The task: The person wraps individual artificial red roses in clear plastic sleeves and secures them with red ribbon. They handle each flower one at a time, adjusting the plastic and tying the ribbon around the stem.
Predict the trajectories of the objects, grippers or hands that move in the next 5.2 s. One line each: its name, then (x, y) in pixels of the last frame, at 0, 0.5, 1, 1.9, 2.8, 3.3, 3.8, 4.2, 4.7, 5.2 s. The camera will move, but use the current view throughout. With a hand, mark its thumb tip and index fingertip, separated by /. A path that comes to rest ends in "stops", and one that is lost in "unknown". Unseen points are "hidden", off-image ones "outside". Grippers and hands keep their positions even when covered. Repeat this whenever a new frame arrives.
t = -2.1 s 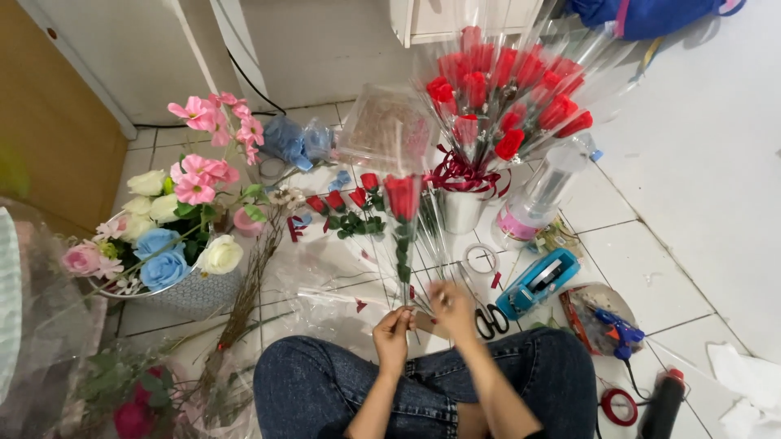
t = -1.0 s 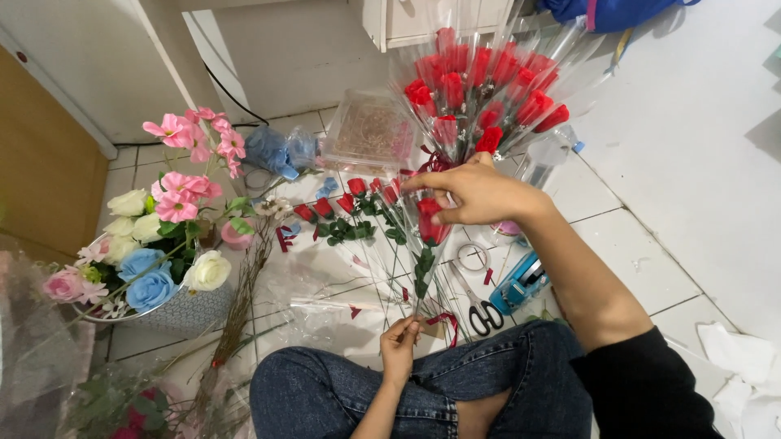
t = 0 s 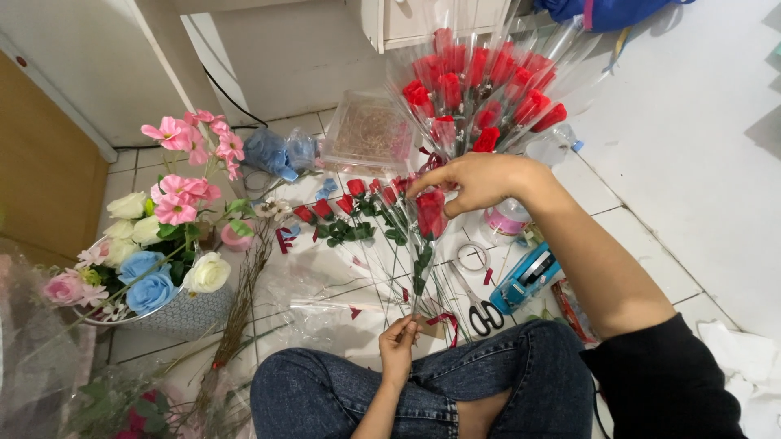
red rose in clear plastic sleeve: (425, 249) (423, 248) (422, 246) (415, 239) (416, 240) (414, 240) (405, 237) (392, 236) stops
left hand: (415, 323)/(418, 313) (412, 322)/(413, 313) (411, 322)/(409, 311) (411, 320)/(414, 313) (414, 319)/(412, 330) (405, 316)/(405, 305) (403, 315)/(407, 311) (395, 314)/(398, 308) (398, 315)/(401, 309) (400, 317)/(404, 311)
right hand: (450, 211)/(406, 197) (432, 203)/(408, 193) (432, 205)/(404, 184) (394, 258)/(404, 244) (394, 257)/(404, 241) (391, 260)/(400, 242) (409, 264)/(406, 236) (403, 344)/(400, 345) (399, 335)/(393, 330) (403, 335)/(396, 328)

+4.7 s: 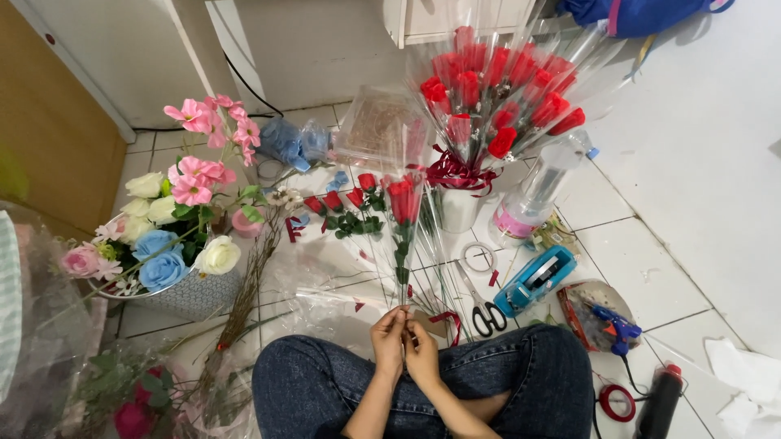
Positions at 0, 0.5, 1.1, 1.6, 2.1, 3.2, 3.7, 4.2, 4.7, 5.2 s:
red rose in clear plastic sleeve: (403, 234) (407, 236) (405, 235) (409, 235) (411, 236) (432, 245) (433, 245) (433, 246) (430, 244) (437, 250)
left hand: (405, 311)/(408, 305) (407, 313)/(411, 307) (408, 313)/(410, 305) (408, 313)/(411, 306) (408, 313)/(410, 305) (417, 320)/(423, 315) stops
right hand: (404, 331)/(399, 326) (408, 331)/(402, 323) (408, 331)/(403, 317) (406, 338)/(402, 312) (406, 338)/(400, 315) (423, 183)/(430, 189) (423, 191)/(436, 201) (428, 195)/(437, 203) (420, 198)/(428, 198) (432, 202)/(421, 203)

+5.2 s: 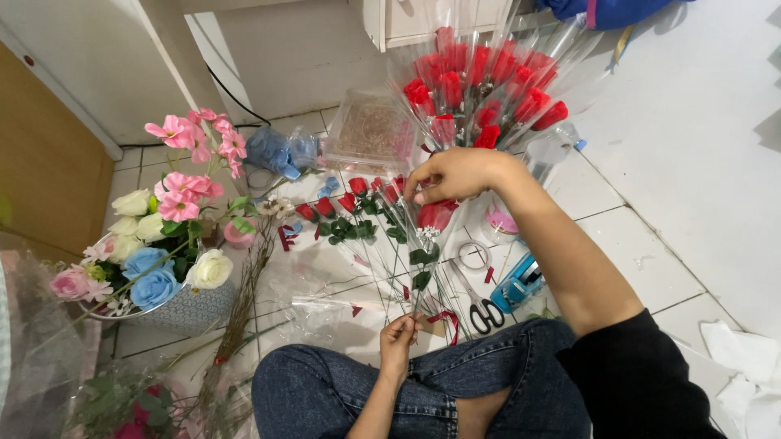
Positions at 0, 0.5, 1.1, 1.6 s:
red rose in clear plastic sleeve: (427, 248) (414, 239) (416, 241) (407, 238)
left hand: (412, 319)/(419, 312) (410, 317)/(415, 311) (409, 316)/(417, 328) (406, 315)/(409, 313)
right hand: (417, 200)/(407, 201) (420, 255)/(442, 215) (394, 270)/(405, 266) (467, 280)/(475, 255)

